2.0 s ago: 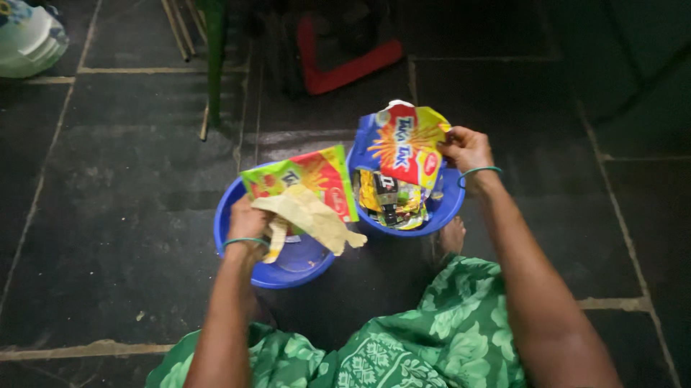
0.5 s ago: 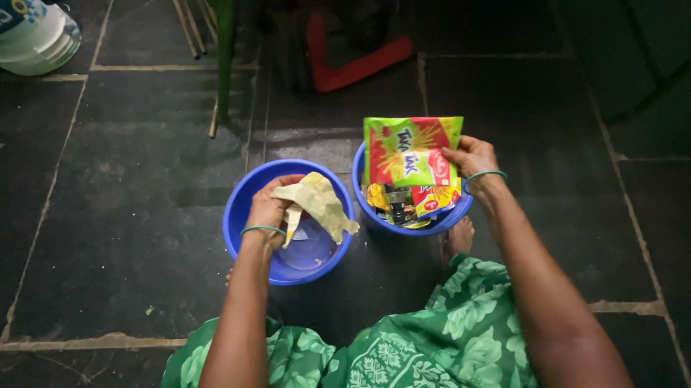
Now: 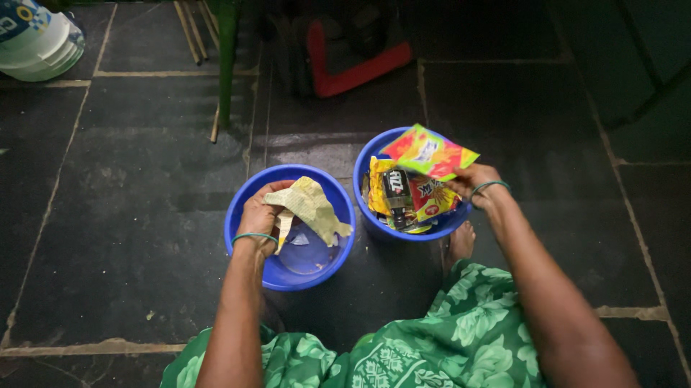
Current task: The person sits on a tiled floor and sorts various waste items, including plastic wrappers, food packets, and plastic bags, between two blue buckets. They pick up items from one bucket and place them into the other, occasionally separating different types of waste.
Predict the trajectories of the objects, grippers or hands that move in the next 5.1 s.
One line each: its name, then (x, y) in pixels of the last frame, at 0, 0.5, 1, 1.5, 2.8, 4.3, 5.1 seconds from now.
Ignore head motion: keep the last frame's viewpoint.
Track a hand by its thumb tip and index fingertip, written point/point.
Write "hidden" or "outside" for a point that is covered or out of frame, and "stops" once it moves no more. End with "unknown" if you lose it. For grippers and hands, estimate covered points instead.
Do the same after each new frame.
blue, red and yellow Taka Tak packet: (432, 197) (432, 197) (432, 197) (432, 197) (432, 197) (432, 197) (428, 171)
green and red Taka Tak packet: (430, 152) (397, 153) (382, 148) stops
torn beige paper wrapper: (309, 207) (312, 208) (338, 211) (430, 129) (435, 207) (292, 190) (270, 248)
left hand: (289, 195)/(294, 184) (298, 192)/(306, 183) (341, 189)/(343, 178) (324, 200)/(319, 185) (312, 200)/(312, 188) (300, 189)/(271, 167) (303, 189)/(263, 167)
right hand: (457, 167)/(453, 167) (417, 158)/(425, 130) (349, 210)/(342, 184) (475, 138)/(467, 124) (478, 162)/(476, 154) (389, 192)/(383, 176) (449, 160)/(439, 153)

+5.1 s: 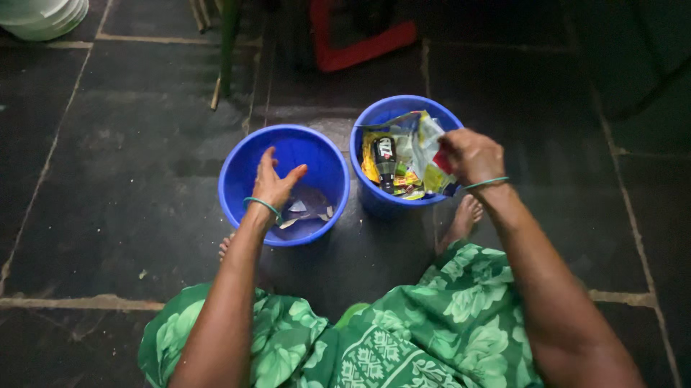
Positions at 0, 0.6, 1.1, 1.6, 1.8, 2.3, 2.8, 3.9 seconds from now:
blue, red and yellow Taka Tak packet: (432, 151) (316, 160) (297, 213) stops
small black-labelled Fizz bottle: (384, 158) (384, 158) (384, 158) (384, 158) (384, 158) (384, 158) (384, 158) (343, 143)
left hand: (307, 169)/(269, 145) (301, 168)/(294, 158) (377, 248)/(379, 227) (432, 347)/(435, 338) (414, 336)/(417, 327) (402, 309)/(398, 285) (337, 174)/(332, 162) (356, 184)/(332, 166)
right hand: (453, 148)/(443, 141) (363, 167)/(359, 144) (418, 147)/(416, 130) (443, 172)/(438, 152) (432, 198)/(423, 173) (429, 190)/(427, 171) (397, 170)/(396, 136) (354, 158)/(372, 130)

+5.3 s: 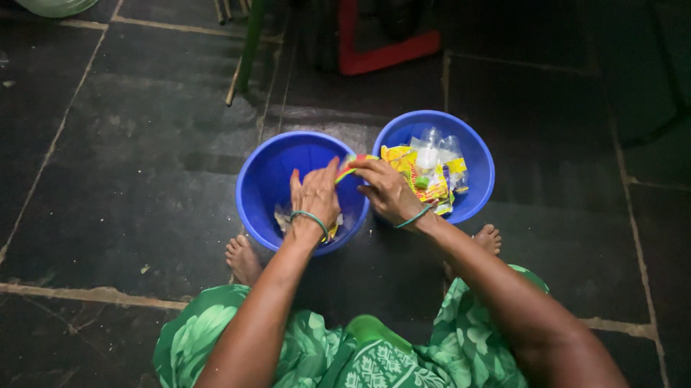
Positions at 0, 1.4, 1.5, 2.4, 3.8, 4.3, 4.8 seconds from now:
green and red Taka Tak packet: (354, 165) (285, 216) (285, 216) (285, 216) hidden hidden hidden
clear bottle with yellow label: (456, 165) (456, 165) (456, 165) (456, 165) (456, 165) (411, 160) (369, 155)
clear bottle with green cap: (428, 162) (350, 193) (300, 187) (334, 209) stops
yellow snack packet: (408, 170) (408, 170) (408, 170) (415, 161) (274, 221) stops
left hand: (332, 189)/(335, 156) (356, 206)/(350, 151) (346, 209)/(349, 175) (336, 205)/(335, 169) (339, 199)/(327, 159) (325, 182)/(304, 148) (325, 178)/(305, 147)
right hand: (360, 190)/(351, 169) (354, 205)/(351, 192) (349, 210)/(346, 194) (418, 190)/(414, 188) (449, 179)/(474, 144) (435, 184)/(462, 161) (382, 168)/(390, 149)

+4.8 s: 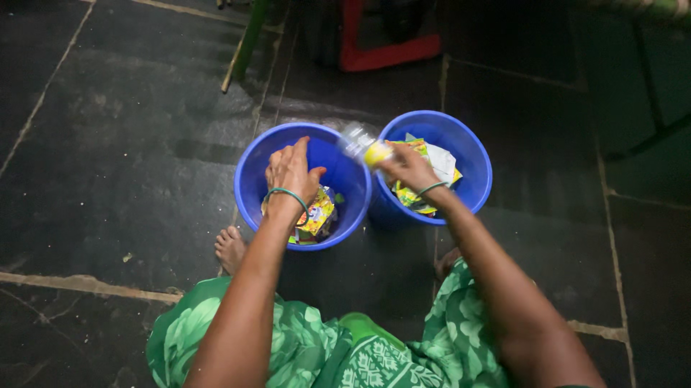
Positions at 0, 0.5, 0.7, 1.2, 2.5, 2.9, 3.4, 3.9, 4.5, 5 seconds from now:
green and yellow food wrapper: (408, 185) (406, 158) (409, 154) (332, 155) (300, 222) (300, 222) (300, 222) hidden hidden hidden
white packet with red logo: (439, 163) (439, 163) (439, 163) (439, 163) (423, 155) (365, 132) (315, 186) (311, 205) stops
left hand: (323, 171)/(303, 138) (324, 172)/(305, 140) (322, 172)/(303, 141) (307, 147)/(273, 109) (317, 152)/(289, 113) (314, 138)/(291, 136) (291, 132)/(255, 122) (309, 140)/(276, 126) (309, 143)/(277, 128) (313, 145)/(281, 129)
right hand: (380, 163)/(388, 143) (394, 189)/(386, 177) (394, 186)/(395, 171) (354, 201)/(337, 187) (426, 202)/(422, 176) (389, 197)/(383, 145) (344, 224)/(320, 210) (419, 206)/(405, 188) (429, 181)/(430, 179) (413, 206)/(397, 181)

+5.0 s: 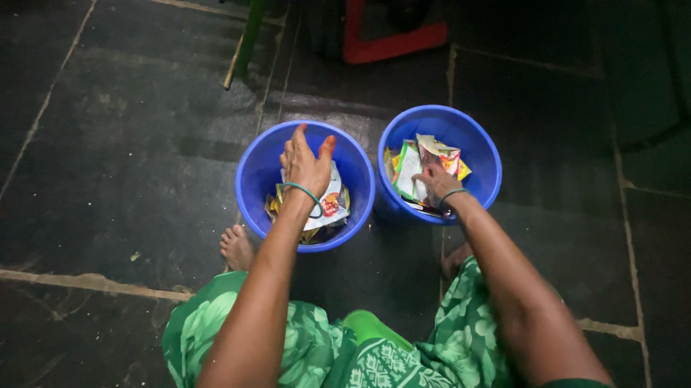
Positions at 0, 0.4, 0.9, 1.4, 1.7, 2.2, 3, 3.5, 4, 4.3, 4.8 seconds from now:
flattened brown carton: (434, 155) (442, 146) (437, 168) (441, 157) (425, 133) (298, 219) stops
white pouch with green edges: (408, 170) (408, 170) (408, 170) (408, 170) (408, 170) (408, 170) (423, 136) (330, 172) (274, 201) stops
black and red Costa packet: (436, 196) (436, 196) (436, 196) (436, 196) (436, 196) (436, 196) (436, 196) (436, 196) (436, 170) (421, 157) (345, 159)
left hand: (331, 140)/(299, 123) (330, 140)/(298, 123) (333, 141)/(300, 122) (333, 144)/(300, 126) (347, 145)/(321, 132) (336, 157)/(306, 131) (350, 153)/(325, 137) (317, 172)/(297, 152) (328, 179)/(302, 144) (348, 165)/(329, 151) (332, 171)/(322, 168)
right hand: (427, 202)/(411, 176) (448, 169)/(441, 156) (450, 167)/(456, 160) (452, 167)/(469, 159) (455, 141)/(461, 132) (419, 156)/(420, 144) (439, 134)/(446, 123) (408, 154)/(405, 143) (415, 185)/(411, 183) (422, 154)/(422, 152) (355, 208)/(339, 194)

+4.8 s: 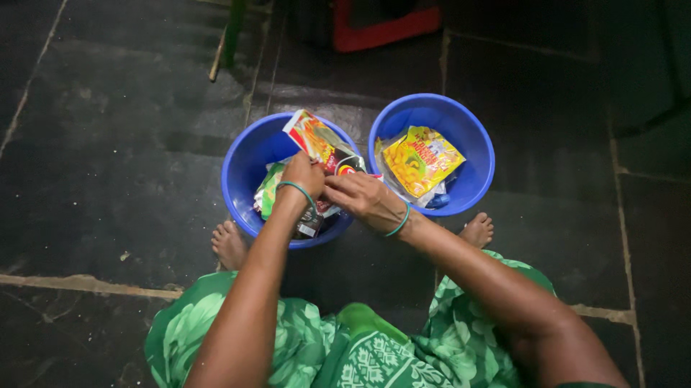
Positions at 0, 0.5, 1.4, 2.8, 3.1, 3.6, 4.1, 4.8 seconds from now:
black and red Costa packet: (329, 152) (320, 160) (302, 193) stops
yellow snack packet: (423, 160) (423, 160) (419, 158) (395, 117) (333, 139) (298, 186) (278, 199) (278, 199)
clear plastic bag: (405, 189) (405, 189) (405, 189) (405, 189) (405, 189) (405, 189) (393, 163) (304, 163)
left hand: (320, 163)/(310, 160) (301, 168)/(278, 135) (312, 170)/(282, 134) (334, 158)/(308, 144) (329, 146)/(309, 143) (293, 180)/(259, 143) (308, 176)/(281, 143) (326, 143)/(296, 116)
right hand: (342, 203)/(324, 189) (450, 160)/(456, 145) (438, 176)/(453, 164) (449, 115)/(452, 100) (394, 131)/(392, 121) (443, 160)/(442, 154) (427, 162)/(436, 159) (400, 124)/(401, 113)

